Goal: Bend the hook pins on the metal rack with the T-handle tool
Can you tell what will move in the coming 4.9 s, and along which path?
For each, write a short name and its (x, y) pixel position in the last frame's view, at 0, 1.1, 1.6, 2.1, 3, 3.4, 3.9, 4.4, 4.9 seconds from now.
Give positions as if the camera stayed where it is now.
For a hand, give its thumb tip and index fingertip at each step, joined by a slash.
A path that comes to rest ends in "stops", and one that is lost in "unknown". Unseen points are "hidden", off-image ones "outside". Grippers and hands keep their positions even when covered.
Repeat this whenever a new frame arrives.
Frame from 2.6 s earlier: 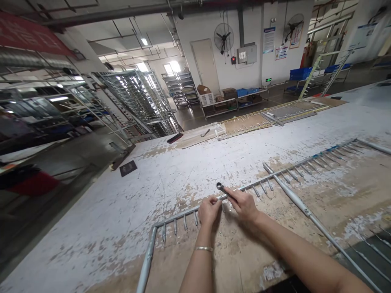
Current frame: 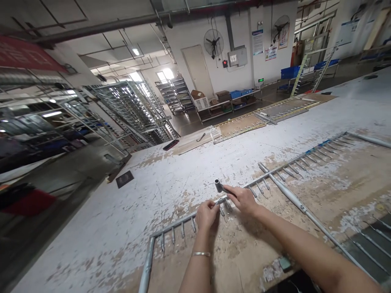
dark metal T-handle tool: (222, 188) (223, 192) (226, 197) (224, 197) (222, 189) (223, 197) (224, 192) (233, 181) (241, 186)
left hand: (218, 205)/(216, 208) (218, 205)/(216, 208) (218, 206)/(216, 207) (217, 204)/(217, 209) (215, 203)/(216, 207) (216, 204)/(217, 208) (216, 204)/(217, 207) (214, 204)/(216, 208) (224, 210)/(226, 209)
right hand: (229, 197)/(224, 188) (230, 202)/(224, 192) (231, 202)/(226, 194) (229, 202)/(223, 194) (228, 200)/(222, 189) (228, 200)/(222, 191) (230, 200)/(225, 191) (236, 189)/(233, 180) (245, 192)/(242, 184)

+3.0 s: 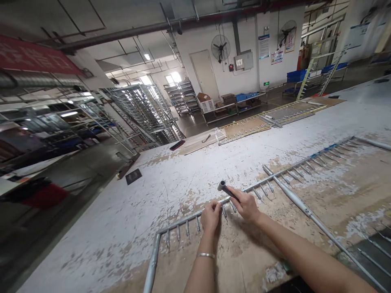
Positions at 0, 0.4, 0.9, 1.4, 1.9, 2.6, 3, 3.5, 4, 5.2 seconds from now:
dark metal T-handle tool: (226, 189) (227, 197) (228, 192) (237, 181) (244, 187) (232, 186) (232, 185) (233, 194) (230, 184) (236, 192)
left hand: (219, 203)/(220, 207) (220, 204)/(220, 208) (220, 204)/(221, 207) (218, 203)/(220, 208) (227, 210)/(230, 209) (229, 201)/(227, 204) stops
right hand: (231, 200)/(226, 189) (232, 200)/(226, 191) (234, 200)/(229, 191) (240, 189)/(237, 181) (248, 192)/(246, 185) (238, 196)/(233, 186) (238, 195)/(232, 185) (238, 197)/(232, 189) (238, 195)/(232, 184) (241, 196)/(235, 188)

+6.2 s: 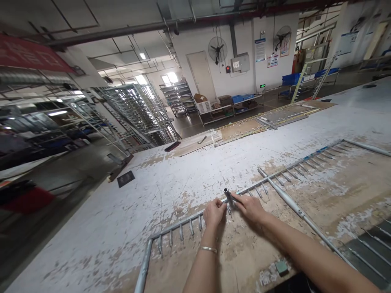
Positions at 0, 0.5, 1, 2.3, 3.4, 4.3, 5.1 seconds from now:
dark metal T-handle tool: (231, 197) (227, 189) (228, 198) (229, 191) (234, 187) (229, 197) (250, 186)
left hand: (224, 204)/(222, 207) (224, 203)/(223, 207) (224, 204)/(222, 207) (224, 204)/(222, 207) (221, 203)/(222, 203) (218, 200)/(220, 203) (229, 205)/(231, 204)
right hand: (236, 201)/(230, 192) (235, 200)/(228, 190) (235, 203)/(229, 194) (234, 200)/(229, 189) (237, 193)/(233, 183) (236, 204)/(230, 194) (253, 191)/(251, 184)

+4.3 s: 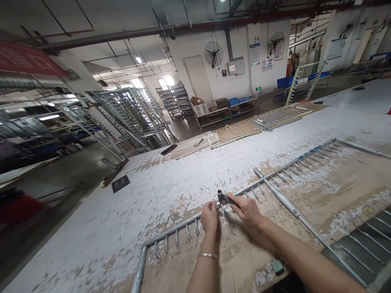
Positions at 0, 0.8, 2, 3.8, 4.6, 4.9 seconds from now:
dark metal T-handle tool: (225, 199) (246, 188) (232, 196) (232, 198) (233, 186) (235, 192)
left hand: (215, 203)/(217, 206) (226, 208)/(228, 207) (228, 202)/(227, 206) unknown
right hand: (232, 207)/(226, 196) (249, 193)/(247, 186) (238, 200)/(232, 191) (238, 202)/(231, 194) (240, 195)/(234, 186) (240, 199)/(235, 190)

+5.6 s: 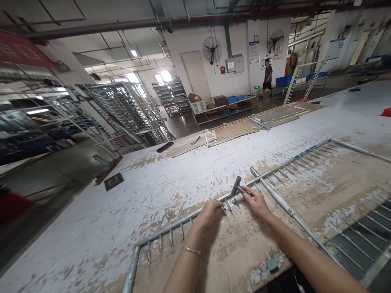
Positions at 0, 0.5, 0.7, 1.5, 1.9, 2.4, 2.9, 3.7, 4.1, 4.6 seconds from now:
dark metal T-handle tool: (239, 189) (235, 181) (233, 192) (228, 188) (229, 185) (231, 193) (231, 186) (230, 193) (229, 196) (237, 185)
left hand: (221, 209)/(226, 208) (224, 202)/(222, 203) (225, 202)/(222, 204) (224, 202)/(223, 205) (225, 202)/(223, 205) (224, 202)/(223, 205) (224, 203)/(223, 205) (224, 202)/(223, 205) (224, 201)/(222, 205) (224, 205)/(224, 204)
right hand: (244, 193)/(241, 187) (240, 189)/(236, 179) (238, 196)/(233, 187) (236, 195)/(230, 187) (236, 195)/(230, 186) (237, 197)/(231, 188) (238, 195)/(232, 185) (237, 199)/(231, 188) (235, 201)/(229, 192) (243, 192)/(238, 183)

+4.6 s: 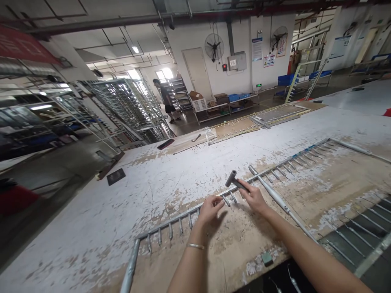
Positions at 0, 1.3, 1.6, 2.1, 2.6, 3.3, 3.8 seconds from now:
left hand: (222, 202)/(222, 201) (229, 193)/(228, 196) stops

